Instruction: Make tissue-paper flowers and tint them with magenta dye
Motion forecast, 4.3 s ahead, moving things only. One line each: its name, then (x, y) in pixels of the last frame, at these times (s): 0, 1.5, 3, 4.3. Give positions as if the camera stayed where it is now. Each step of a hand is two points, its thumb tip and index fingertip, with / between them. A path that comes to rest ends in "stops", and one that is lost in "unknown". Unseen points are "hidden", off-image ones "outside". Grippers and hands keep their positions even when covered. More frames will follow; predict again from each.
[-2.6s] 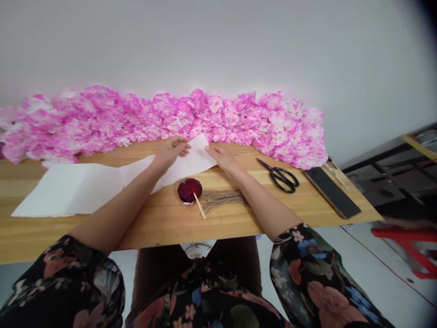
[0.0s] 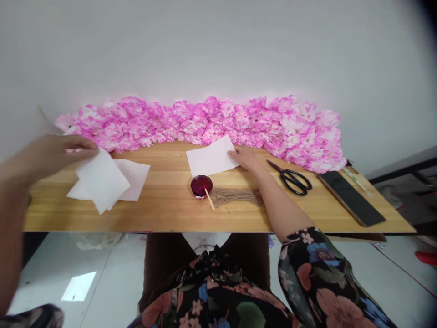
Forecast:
small folded white tissue paper: (212, 158) (208, 159) (218, 148) (217, 147)
right hand: (230, 153)/(231, 158) (217, 149)/(213, 146) (227, 139)/(229, 147) (226, 138)/(225, 145)

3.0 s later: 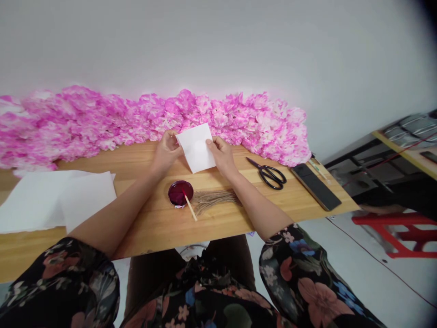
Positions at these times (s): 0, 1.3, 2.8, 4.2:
small folded white tissue paper: (197, 148) (196, 147) (172, 133) (175, 137)
black scissors: (268, 174) (268, 174) (237, 153) (225, 160)
left hand: (192, 148)/(175, 138) (193, 148)/(191, 147) (172, 131)/(173, 130) (169, 129)/(170, 125)
right hand: (205, 138)/(208, 146) (204, 137)/(204, 144) (248, 128)/(213, 152) (225, 154)/(210, 162)

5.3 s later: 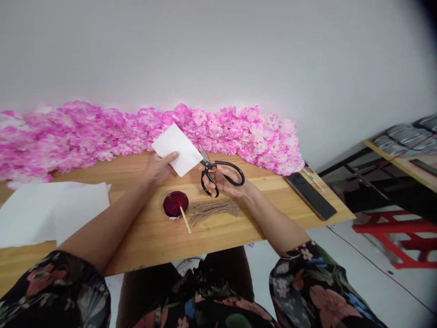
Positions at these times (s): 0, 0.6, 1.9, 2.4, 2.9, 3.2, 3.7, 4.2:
right hand: (214, 165)/(200, 171) (214, 162)/(203, 171) (213, 162)/(200, 172) (215, 162)/(200, 174) (211, 162)/(204, 175) (210, 163)/(202, 174) (212, 164)/(201, 174) (211, 163)/(213, 172)

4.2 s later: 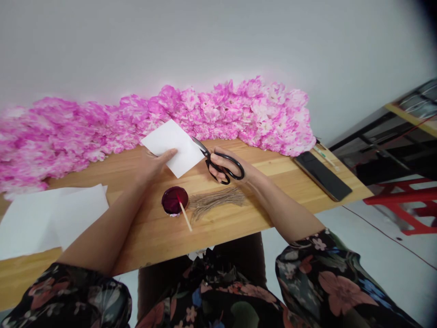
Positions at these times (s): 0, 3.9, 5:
small folded white tissue paper: (173, 148) (183, 152) (186, 156)
left hand: (177, 149)/(165, 132) (183, 152)/(181, 145) (189, 155)/(185, 147)

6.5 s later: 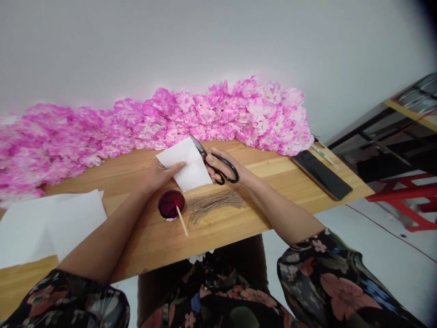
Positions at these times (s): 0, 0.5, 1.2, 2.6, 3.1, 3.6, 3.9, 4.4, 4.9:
small folded white tissue paper: (185, 163) (184, 162) (174, 148) (181, 164) (183, 165) stops
black scissors: (214, 163) (214, 161) (255, 161) stops
left hand: (189, 162)/(185, 157) (188, 161)/(184, 154) (175, 148)/(172, 137) (169, 159)/(168, 160) (173, 159)/(173, 161) (170, 156)/(169, 157) (168, 157)/(166, 151) (178, 168)/(170, 143) (180, 169)/(170, 142)
right hand: (203, 154)/(208, 162) (203, 151)/(209, 160) (228, 156)/(228, 144) (195, 159)/(204, 146) (193, 155)/(210, 158) (195, 157)/(201, 148) (194, 157)/(197, 152) (191, 164)/(193, 154) (185, 165)/(188, 157)

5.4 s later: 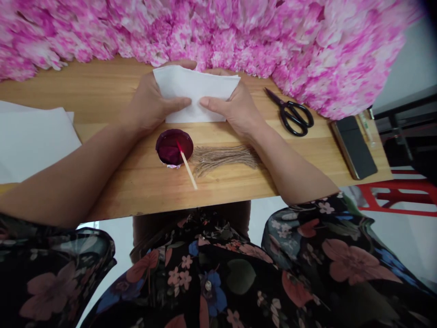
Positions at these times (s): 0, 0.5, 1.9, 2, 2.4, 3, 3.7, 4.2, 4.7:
small folded white tissue paper: (195, 95) (191, 87) (196, 88) (196, 88) (197, 85) (196, 89) stops
left hand: (200, 106)/(193, 68) (194, 94)/(182, 61) (163, 64)/(143, 59) (163, 64)/(146, 64) (168, 70)/(158, 67) (166, 69)/(150, 63) (179, 87)/(170, 89) (175, 84)/(166, 90) (174, 85)/(167, 89)
right hand: (195, 96)/(195, 79) (205, 94)/(206, 79) (211, 90)/(212, 82) (210, 90)/(212, 82) (211, 88)/(212, 81) (211, 90)/(212, 82) (209, 89)/(212, 81) (237, 53)/(220, 74) (225, 59)/(221, 69)

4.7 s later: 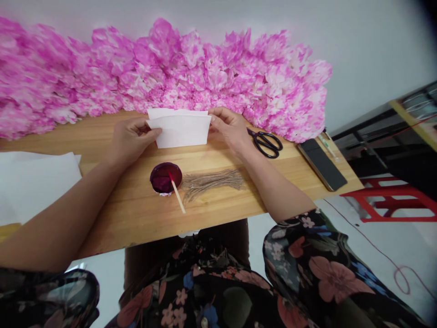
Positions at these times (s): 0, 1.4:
left hand: (165, 129)/(160, 130) (166, 128)/(156, 105)
right hand: (202, 111)/(202, 114) (193, 128)/(195, 126)

